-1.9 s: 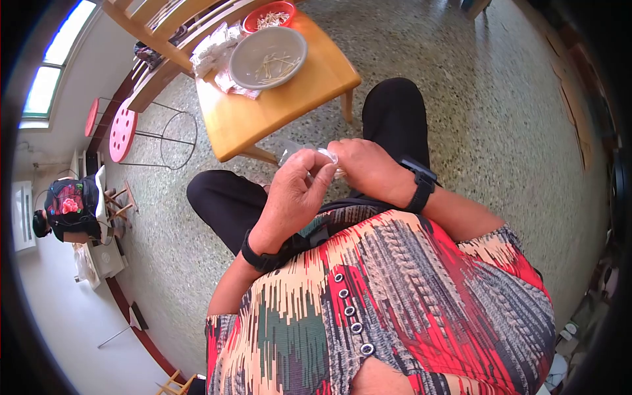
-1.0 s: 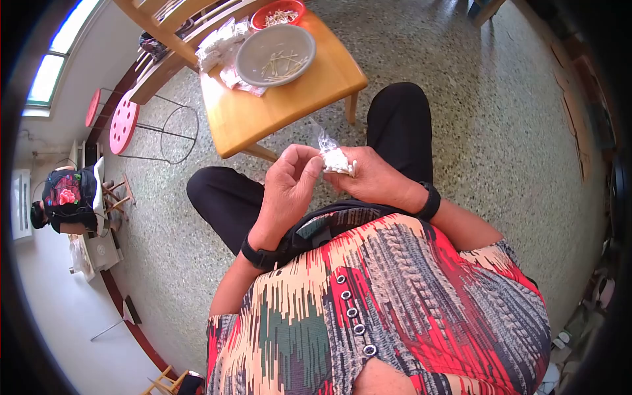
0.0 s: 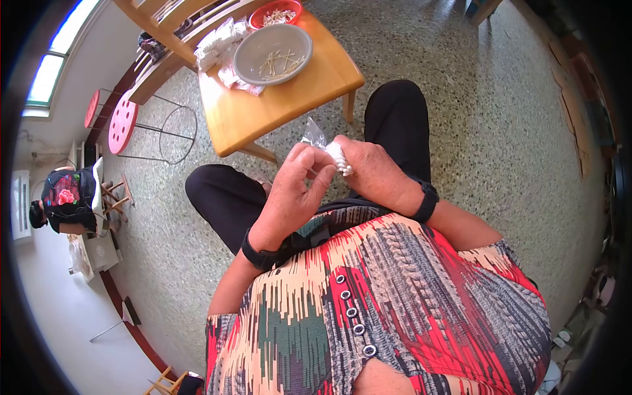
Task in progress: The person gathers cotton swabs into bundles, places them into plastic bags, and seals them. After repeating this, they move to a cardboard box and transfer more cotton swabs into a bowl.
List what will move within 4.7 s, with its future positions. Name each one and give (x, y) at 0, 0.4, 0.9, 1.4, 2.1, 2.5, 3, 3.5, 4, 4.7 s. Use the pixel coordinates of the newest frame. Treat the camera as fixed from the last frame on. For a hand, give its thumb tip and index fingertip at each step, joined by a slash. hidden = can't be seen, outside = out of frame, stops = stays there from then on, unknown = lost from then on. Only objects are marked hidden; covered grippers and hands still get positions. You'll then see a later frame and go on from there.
bundle of cotton swabs: (339, 159) (347, 153) (341, 150) (336, 162) (328, 162) (328, 163) (329, 159) (331, 163) (335, 159) (331, 171)
small clear plastic bag: (318, 139) (339, 147) (332, 143) (317, 150) (318, 152) (319, 153) (319, 144) (333, 143) (335, 136) (326, 155)
left hand: (332, 173)/(328, 168) (323, 165)/(319, 161) (317, 159)/(313, 157) (331, 177)/(330, 172) (330, 175)/(325, 179) (328, 183)/(322, 182) (323, 173)/(317, 171) (321, 178)/(319, 174) (311, 174)/(305, 160) (309, 191)/(310, 186)
right hand: (341, 165)/(341, 153) (330, 164)/(331, 160) (322, 164)/(322, 163) (341, 167)/(341, 155) (341, 163)/(340, 157) (345, 162)/(346, 155) (318, 178)/(323, 176) (327, 171)/(310, 180) (345, 131)/(300, 145) (329, 162)/(302, 152)

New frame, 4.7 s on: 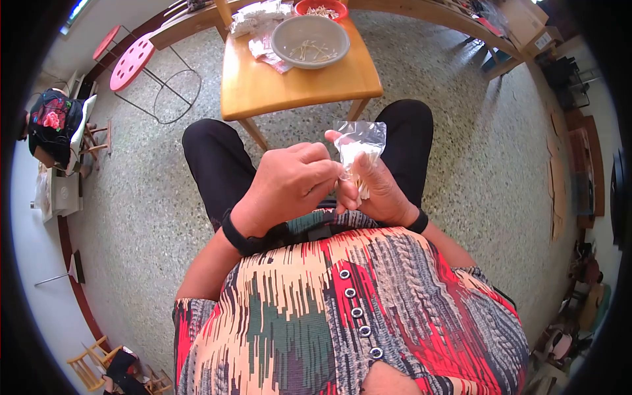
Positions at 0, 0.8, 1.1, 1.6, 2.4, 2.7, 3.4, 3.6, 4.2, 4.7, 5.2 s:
bundle of cotton swabs: (359, 164) (331, 187) (326, 192) (331, 197) (318, 202) (316, 193) (322, 201) (321, 205) (314, 210) (319, 197) (310, 171)
small clear plastic bag: (360, 146) (328, 188) (321, 194) hidden hidden (310, 200) (317, 208) (316, 212) (319, 211) (321, 210) (316, 175)
left hand: (331, 177)/(336, 171) (322, 195)/(341, 167) (312, 204)/(316, 182) (334, 215)/(338, 199) (329, 219)/(340, 194) (327, 217)/(339, 200) (329, 222)/(330, 166) (329, 228)/(339, 210) (331, 225)/(347, 219) (331, 214)/(347, 200) (330, 186)/(336, 140)
right hand: (368, 152)/(330, 138) (322, 213)/(326, 202) (319, 219)/(312, 190) (322, 171)/(315, 151) (323, 232)/(295, 184) (346, 227)/(307, 164) (334, 221)/(324, 192) (336, 224)/(322, 190) (346, 255)/(308, 200) (359, 229)/(322, 171) (335, 174)/(332, 166)

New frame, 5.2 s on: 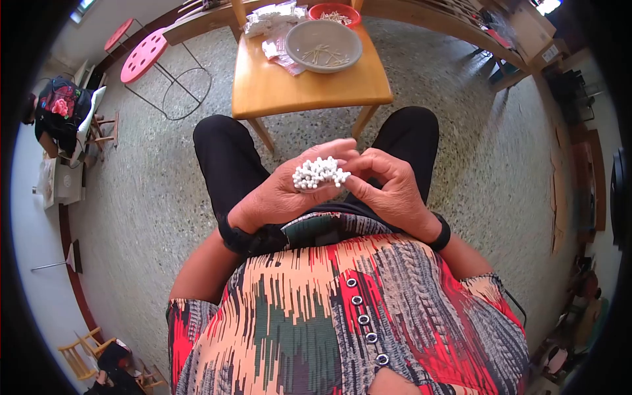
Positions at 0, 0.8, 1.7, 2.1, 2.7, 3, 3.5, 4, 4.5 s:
bundle of cotton swabs: (320, 175) (325, 184) (321, 198) (322, 196) (323, 192) (319, 187) (331, 182) (337, 147) (303, 86)
small clear plastic bag: (326, 180) (333, 186) (325, 203) (325, 201) (324, 198) (323, 190) (334, 184) (339, 150) (306, 88)
left hand: (340, 192)/(348, 144) (340, 198)/(350, 176) (340, 212)/(348, 190) (344, 207)/(351, 193) (342, 205)/(346, 190) (338, 198)/(346, 178) (337, 198)/(344, 149) (341, 171)/(346, 150) (315, 96)/(321, 92)
right hand: (346, 180)/(343, 172) (367, 177)/(371, 156) (363, 253)/(329, 186) (340, 258)/(313, 198) (360, 240)/(340, 191) (369, 171)/(363, 175) (360, 177)/(360, 183) (368, 138)/(362, 145) (324, 74)/(326, 80)

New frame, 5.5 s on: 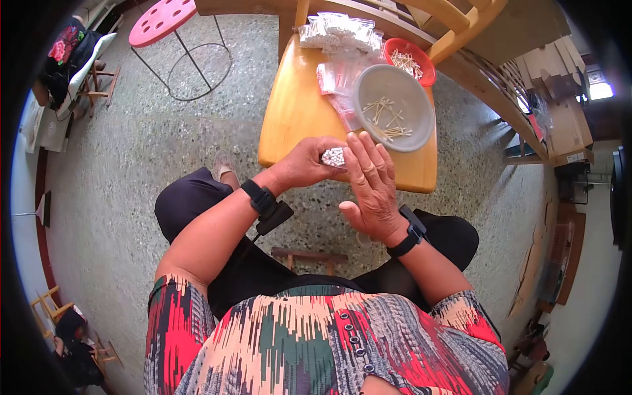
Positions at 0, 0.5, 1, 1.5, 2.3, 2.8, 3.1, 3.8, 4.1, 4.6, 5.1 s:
bundle of cotton swabs: (334, 157) (336, 162) (345, 157) (341, 163) (343, 168) (342, 169) (340, 177) (350, 172) (352, 174) (354, 171) (350, 149)
small clear plastic bag: (335, 160) (338, 164) (346, 158) (343, 165) (345, 169) (344, 171) (341, 179) (350, 170) (353, 172) (355, 168) (355, 146)
left hand: (346, 172)/(351, 154) (344, 176)/(352, 156) (345, 175)/(352, 157) (347, 178)/(350, 162) (346, 180)/(350, 171) (344, 182)/(345, 173) (344, 188)/(344, 180) (353, 175)/(356, 185) (353, 173)/(356, 185) (351, 188)/(355, 193) (355, 179)/(368, 159)
right hand: (331, 201)/(343, 148) (363, 164)/(363, 150) (363, 152)/(364, 154) (357, 155)/(360, 155) (360, 152)/(362, 147) (348, 161)/(348, 156) (348, 167)/(346, 158) (359, 153)/(359, 144) (353, 157)/(354, 152) (351, 158)/(357, 157) (357, 165)/(371, 118)

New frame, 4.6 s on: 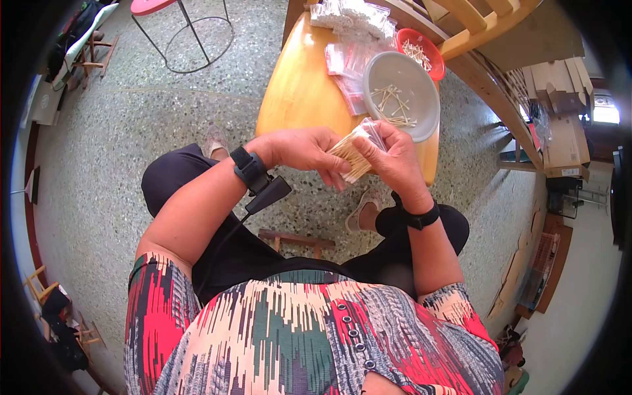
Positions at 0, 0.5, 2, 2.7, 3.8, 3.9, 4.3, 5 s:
bundle of cotton swabs: (355, 152) (355, 129) (360, 125) (346, 128) (346, 128) (346, 129) (336, 128) (346, 125)
small clear plastic bag: (357, 149) (360, 126) (363, 121) (347, 129) (346, 130) (346, 131) (336, 130) (347, 126)
left hand: (351, 169)/(353, 175) (359, 160)/(371, 142) (348, 144)/(362, 129) (336, 142)/(339, 123) (346, 142)/(353, 127) (343, 142)/(347, 128) (339, 147)/(345, 130) (347, 139)/(352, 129)
right hand: (355, 138)/(361, 138) (363, 146)/(383, 98) (375, 118)/(374, 106) (350, 139)/(353, 120) (350, 143)/(351, 127) (350, 143)/(352, 122) (339, 162)/(361, 114) (368, 140)/(382, 106)

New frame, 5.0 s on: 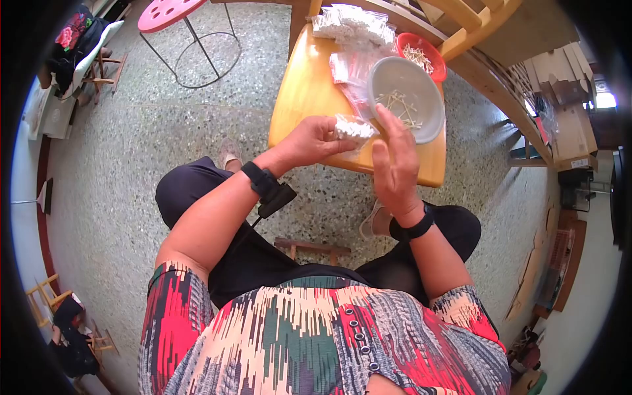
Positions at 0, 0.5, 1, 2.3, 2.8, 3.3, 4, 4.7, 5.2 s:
bundle of cotton swabs: (353, 130) (362, 147) (354, 144) (361, 150) (363, 149) (371, 145) (363, 151) (357, 155) (353, 162)
small clear plastic bag: (354, 131) (362, 144) (354, 143) (363, 148) (365, 147) (373, 142) (365, 148) (359, 152) (355, 158)
left hand: (354, 144)/(359, 134) (345, 128)/(368, 135) (351, 135)/(359, 135) (360, 158)/(369, 157) (362, 158)/(371, 153) (359, 167)/(371, 153) (361, 162)/(366, 167) (359, 163)/(366, 168) (361, 178)/(368, 179)
right hand: (373, 143)/(384, 110) (379, 128)/(369, 128) (369, 135)/(363, 123) (367, 135)/(364, 127) (373, 134)/(372, 127) (381, 131)/(376, 128) (366, 138)/(363, 132) (363, 137)/(358, 133) (355, 148)/(351, 136)

